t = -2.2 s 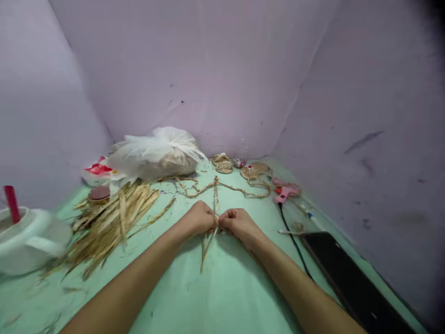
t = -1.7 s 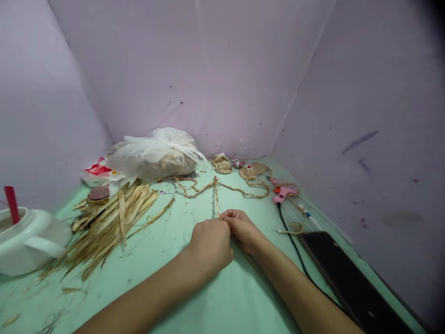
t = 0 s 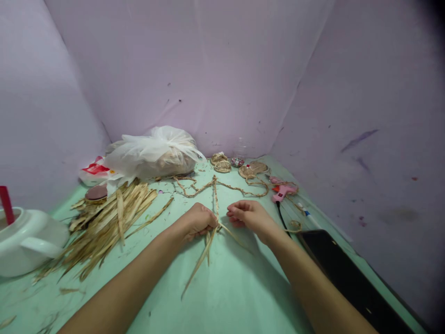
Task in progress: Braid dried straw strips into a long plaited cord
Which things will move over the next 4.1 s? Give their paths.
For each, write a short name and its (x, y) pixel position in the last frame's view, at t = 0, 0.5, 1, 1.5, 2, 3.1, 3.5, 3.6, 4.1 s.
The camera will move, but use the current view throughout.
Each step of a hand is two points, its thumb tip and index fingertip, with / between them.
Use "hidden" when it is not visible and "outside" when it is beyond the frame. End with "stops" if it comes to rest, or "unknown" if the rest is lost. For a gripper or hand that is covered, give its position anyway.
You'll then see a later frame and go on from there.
left hand: (215, 225)/(213, 226) (212, 228)/(211, 231) (218, 218)/(216, 223) (215, 225)/(215, 228) (218, 228)/(217, 229) (213, 230)/(212, 237) (224, 233)/(219, 241) (217, 225)/(216, 229) (215, 231)/(213, 231)
right hand: (226, 211)/(227, 214) (218, 224)/(219, 225) (217, 221)/(220, 224) (220, 225)/(218, 225) (226, 235)/(222, 239) (220, 227)/(219, 229) stops

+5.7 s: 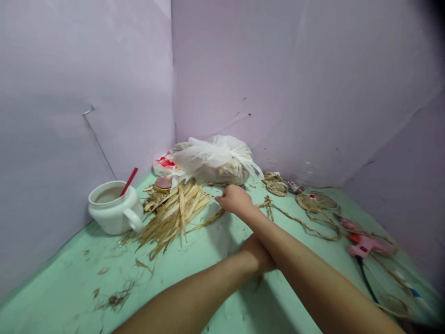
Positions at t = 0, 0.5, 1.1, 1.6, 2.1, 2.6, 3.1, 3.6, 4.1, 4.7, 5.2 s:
long pale straw strip: (182, 207) (188, 206) (378, 296) (350, 313) (352, 308) (344, 311) (292, 266) (289, 322) (280, 318) (276, 312) (265, 312)
right hand: (215, 198)/(222, 204) (174, 188)/(178, 188) (307, 244)/(310, 250) (292, 259)/(296, 263) (293, 263)/(289, 265) (291, 261)/(284, 263) (291, 259)/(284, 262) (293, 274)/(288, 279) (299, 270)/(286, 271) (284, 260)/(289, 265) (281, 259)/(284, 262)

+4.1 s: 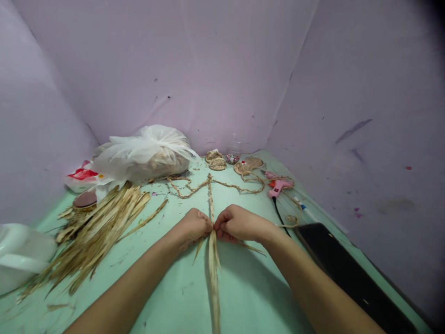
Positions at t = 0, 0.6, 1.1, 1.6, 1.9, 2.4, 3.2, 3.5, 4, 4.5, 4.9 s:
long pale straw strip: (213, 278) (210, 275) (203, 280) (202, 275) (202, 272) (214, 278) (212, 287) (208, 285) (206, 288) (203, 287) (177, 275)
right hand: (226, 232)/(218, 237) (216, 229)/(218, 231) (214, 228)/(216, 230) (211, 226)/(214, 227) (212, 225)/(217, 231) (215, 227)/(214, 230) (221, 230)/(220, 238) (216, 243)/(213, 245) (221, 217)/(221, 226) (217, 227)/(215, 232) (217, 230)/(216, 232)

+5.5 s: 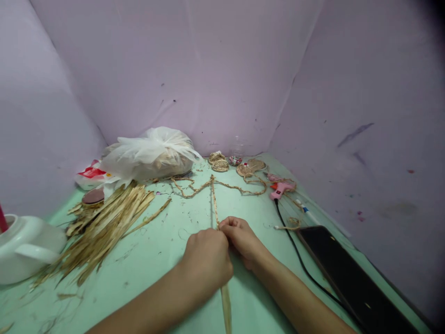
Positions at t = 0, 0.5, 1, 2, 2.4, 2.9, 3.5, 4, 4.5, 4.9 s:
long pale straw strip: (226, 302) (244, 285) (256, 283) (247, 257) (255, 281) (250, 279) (251, 273) (262, 284) (239, 285) (221, 286)
left hand: (222, 247)/(220, 251) (220, 230)/(217, 235) (218, 233)/(215, 236) (218, 235)/(216, 235) (214, 237)/(213, 239) (211, 239)/(211, 243) (212, 226)/(214, 230) (212, 237)/(211, 238) (218, 236)/(213, 236) (216, 235)/(215, 236)
right hand: (220, 231)/(221, 230) (219, 228)/(221, 230) (226, 230)/(222, 233) (225, 222)/(226, 228) (220, 232)/(221, 235) (219, 233)/(220, 234) (218, 230)/(222, 232) (222, 234)/(219, 235) (223, 244)/(218, 251) (228, 224)/(225, 227)

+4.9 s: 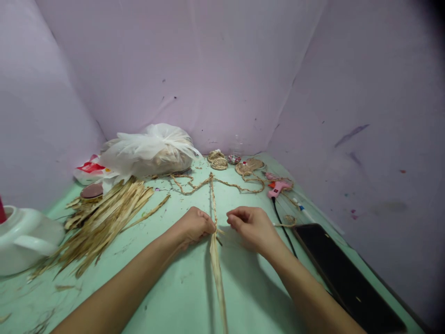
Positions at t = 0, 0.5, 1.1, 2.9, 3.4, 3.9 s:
left hand: (214, 230)/(213, 231) (211, 234)/(212, 240) unknown
right hand: (226, 220)/(223, 223) (217, 233)/(219, 235) (215, 232)/(217, 235) (214, 229)/(217, 235) stops

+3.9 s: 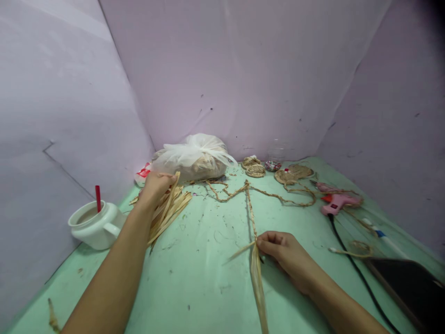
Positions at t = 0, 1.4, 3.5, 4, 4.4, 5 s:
braided straw cord: (251, 211) (253, 209) (256, 211) (265, 204) (259, 207) (258, 207)
long pale straw strip: (259, 291) (273, 308) (270, 307) (323, 303) (293, 301) (290, 301)
wide pale straw strip: (169, 198) (242, 295) (259, 303) (308, 307) (272, 297) (274, 296)
left hand: (177, 178)/(176, 178) (255, 247)/(254, 251) (210, 228)/(212, 221) (286, 295)/(286, 256) (172, 273)/(158, 281) (267, 245)/(265, 245)
right hand: (253, 241)/(258, 248) (258, 245)/(258, 247) (265, 246)/(266, 245) (285, 241)/(288, 239) (267, 242)/(270, 240) (264, 240)/(266, 241)

